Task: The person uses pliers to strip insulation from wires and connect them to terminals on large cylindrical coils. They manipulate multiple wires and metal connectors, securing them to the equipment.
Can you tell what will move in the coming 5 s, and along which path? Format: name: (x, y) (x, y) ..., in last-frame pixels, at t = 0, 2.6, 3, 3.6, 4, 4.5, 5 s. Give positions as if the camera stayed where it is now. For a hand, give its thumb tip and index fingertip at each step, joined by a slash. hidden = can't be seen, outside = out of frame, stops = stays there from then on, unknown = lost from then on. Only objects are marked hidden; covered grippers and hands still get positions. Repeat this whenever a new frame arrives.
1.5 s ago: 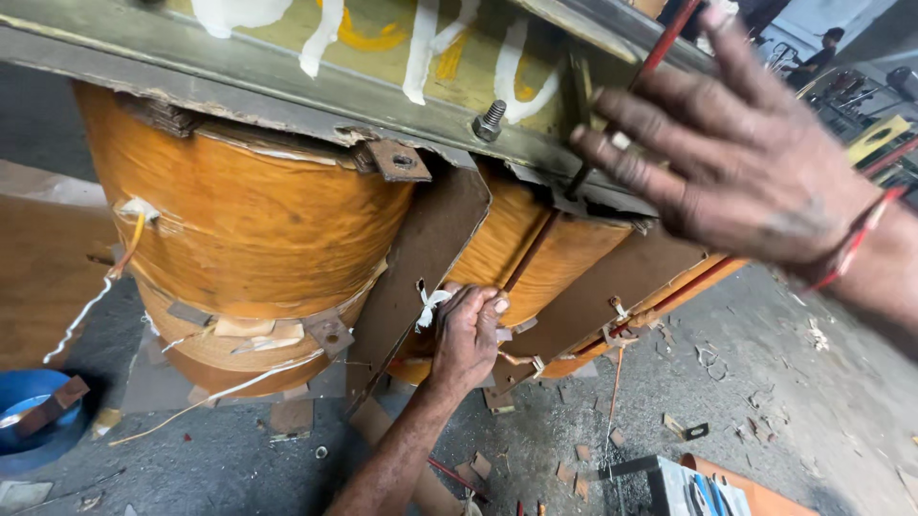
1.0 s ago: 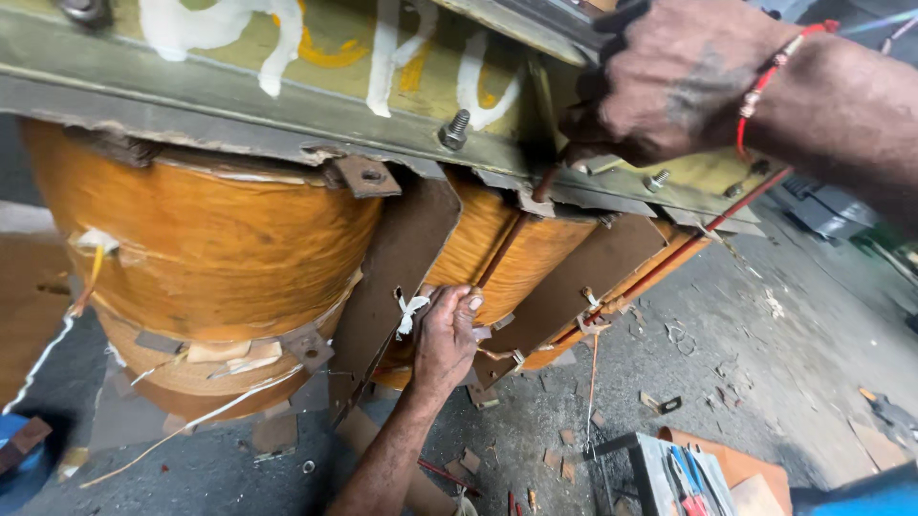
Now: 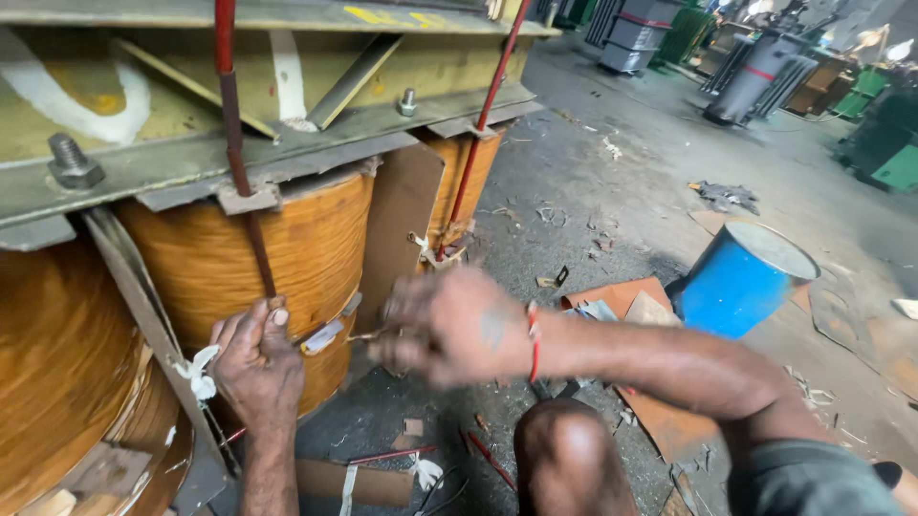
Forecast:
red and yellow sleeved wire: (225, 36) (249, 54) (263, 45) (257, 34) (241, 56) (242, 53) (267, 87)
left hand: (273, 313)/(271, 296) (284, 305)/(281, 290) (293, 302)/(289, 288) (287, 295)/(281, 282) (293, 298)/(284, 282) (284, 302)/(282, 279) (288, 306)/(279, 287)

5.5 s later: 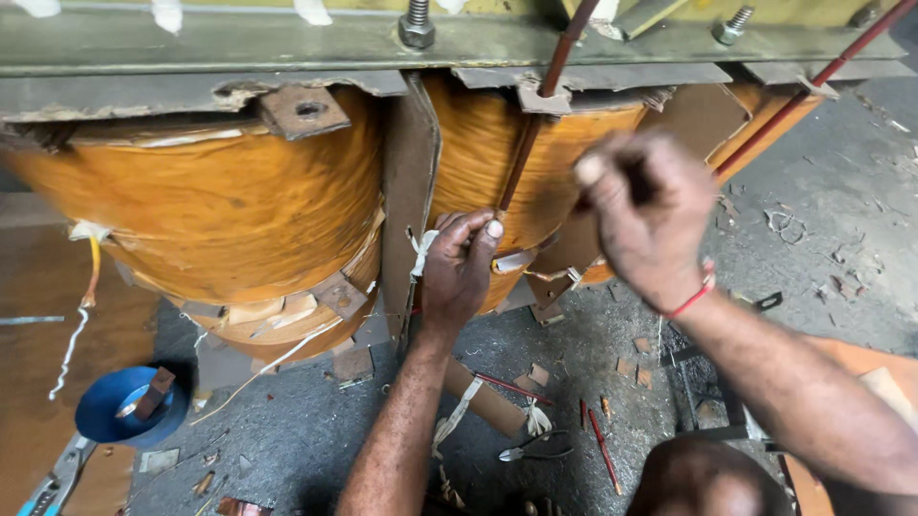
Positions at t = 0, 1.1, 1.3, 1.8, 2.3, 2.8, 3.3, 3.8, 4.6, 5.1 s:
steel cutting pliers: (525, 451) (525, 451) (525, 451) (525, 451) (525, 451) (525, 425) (527, 344) (510, 266) (523, 252) (519, 296)
red and yellow sleeved wire: (581, 17) (574, 44) (572, 71) (528, 128) (490, 176) (458, 217) (472, 192) (475, 175) (509, 141) (490, 133)
brown insulating sleeve tube: (526, 143) (537, 133) (542, 133) hidden hidden hidden (472, 180) (475, 166) (509, 146) (488, 145)
white cotton tape bundle: (536, 420) (536, 420) (536, 420) (536, 420) (536, 420) (509, 460) (540, 352) stops
left hand: (500, 226)/(500, 214) (508, 230)/(512, 208) (503, 228)/(508, 210) (493, 239)/(498, 226) (429, 258)/(419, 257) (458, 258)/(449, 229) (472, 255)/(467, 226) (484, 266)/(473, 225) (492, 245)/(486, 224) (482, 240)/(476, 223)
right hand: (547, 143)/(554, 134) (507, 193)/(524, 199) (494, 177)/(523, 200) (564, 272)/(557, 272) (545, 470)/(529, 435) (529, 444)/(522, 443) (544, 366)/(536, 386) (511, 302)/(524, 296) (555, 296)/(553, 281) (519, 331)/(522, 335)

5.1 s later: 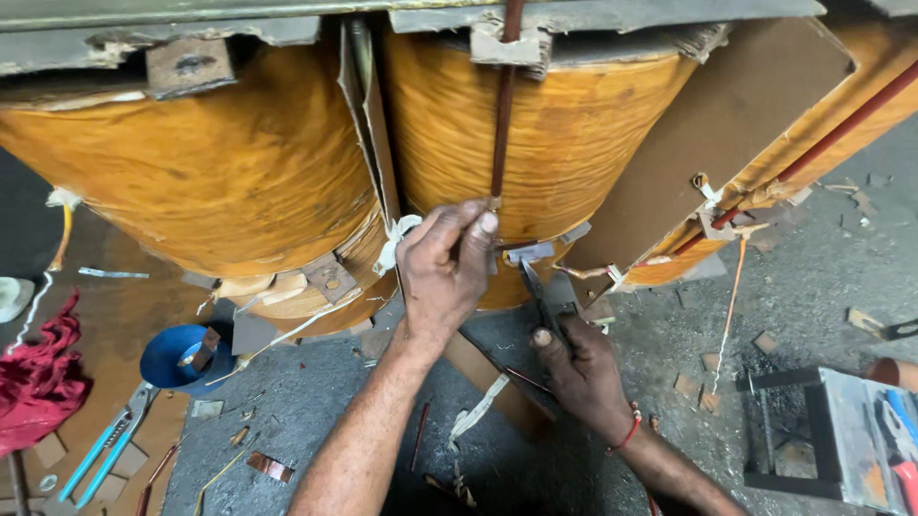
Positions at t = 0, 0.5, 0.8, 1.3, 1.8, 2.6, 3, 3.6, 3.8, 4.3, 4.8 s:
steel cutting pliers: (539, 294) (536, 428) (535, 489) stops
red and yellow sleeved wire: (505, 100) (472, 93) (470, 87) (491, 89) (526, 85) (516, 87) (481, 95) (441, 109) (434, 111) (421, 112) (422, 113)
left hand: (492, 227)/(488, 208) (485, 229)/(475, 211) (506, 241)/(501, 217) (491, 240)/(485, 207) (500, 241)/(502, 202) (474, 237)/(491, 201) (478, 246)/(484, 207) (459, 251)/(462, 223) (442, 256)/(460, 220) (458, 241)/(453, 233) (469, 318)/(468, 344)
right hand: (539, 334)/(545, 338) (527, 457)/(528, 432) (530, 473)/(528, 457) (499, 239)/(500, 208) (506, 225)/(491, 209) (486, 255)/(487, 220) (471, 256)/(458, 247) (466, 256)/(474, 250) (459, 253)/(473, 252) (463, 243)/(465, 244) (451, 247)/(462, 255)

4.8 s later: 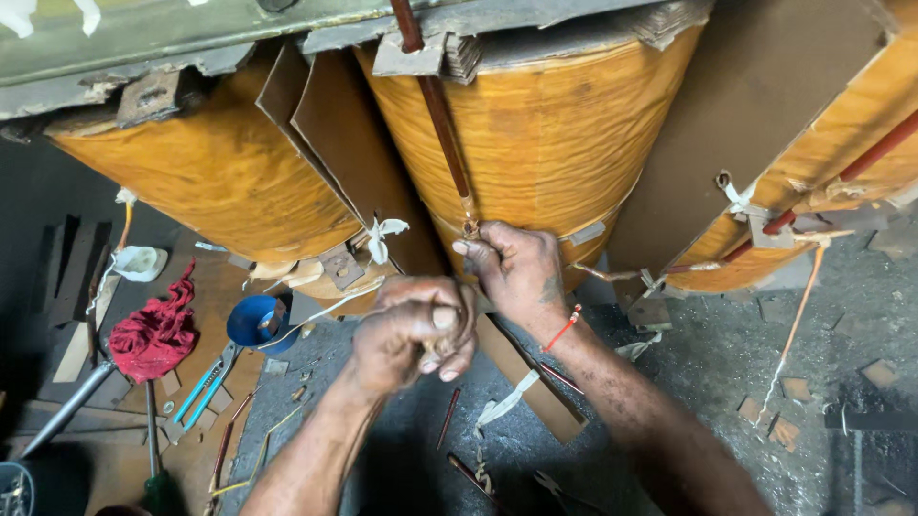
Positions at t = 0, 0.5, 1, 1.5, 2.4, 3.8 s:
red and yellow sleeved wire: (436, 107) (487, 90) outside outside outside outside
brown insulating sleeve tube: (440, 118) (440, 118) (469, 87) (458, 71) (450, 67) (502, 99)
left hand: (454, 317)/(455, 342) (503, 226)/(494, 205) (524, 206)/(538, 186) (539, 195)/(550, 170) (519, 169)/(536, 171) (523, 203)/(537, 187)
right hand: (464, 242)/(477, 250) (494, 190)/(507, 164) (503, 154)/(501, 144) (561, 164)/(502, 138) (517, 176)/(473, 137) (587, 351)/(571, 342)

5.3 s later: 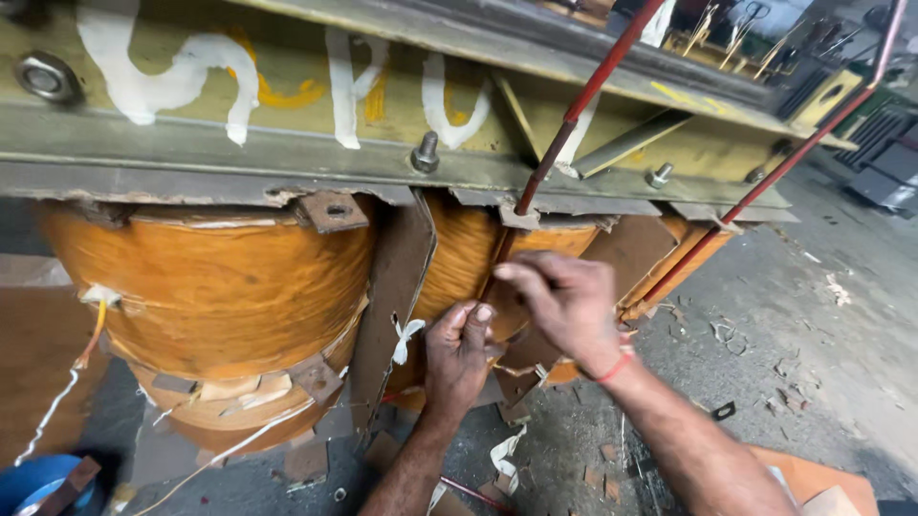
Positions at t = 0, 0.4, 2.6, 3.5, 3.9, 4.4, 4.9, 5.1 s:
steel cutting pliers: outside outside outside outside outside outside outside (521, 463)
red and yellow sleeved wire: (610, 64) outside outside (505, 272) (498, 280) (477, 279) (468, 282) (471, 284)
left hand: (484, 300)/(498, 308) (489, 283)/(502, 296) (493, 269)/(485, 272) (495, 322)/(488, 286) (477, 330)/(476, 306) (462, 332)/(465, 316) (457, 339)/(461, 314) (463, 339)/(464, 319)
right hand: (513, 253)/(515, 250) outside outside (596, 208)/(592, 195) outside outside outside (525, 513)/(507, 496)

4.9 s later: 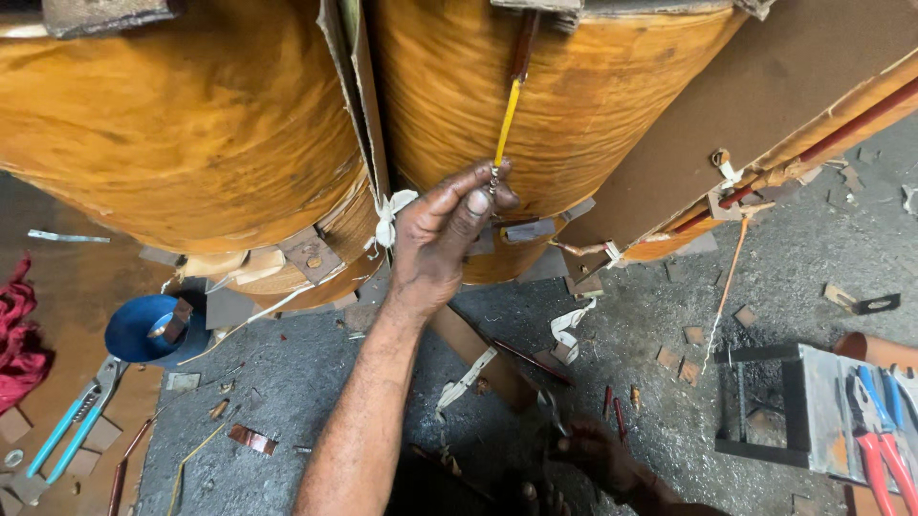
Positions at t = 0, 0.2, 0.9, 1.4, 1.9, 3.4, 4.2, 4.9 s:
steel cutting pliers: (552, 411) (564, 359) (535, 214) (534, 219) (533, 214) (542, 212) (562, 203) (545, 223)
red and yellow sleeved wire: (508, 122) (512, 125) (570, 128) (576, 131) (553, 130) (556, 130) (558, 134) (550, 135)
left hand: (489, 205)/(499, 170) (496, 206)/(502, 177) (524, 200)/(537, 172) (522, 199)/(536, 175) (509, 195)/(527, 166) (512, 191)/(525, 173) (519, 195)/(527, 176) (508, 195)/(516, 175)
right hand: (550, 435)/(534, 423) (572, 398)/(554, 378) (530, 272)/(565, 250) (529, 263)/(559, 243) (530, 265)/(556, 248) (548, 270)/(580, 244) (599, 269)/(624, 233) (555, 256)/(572, 252)

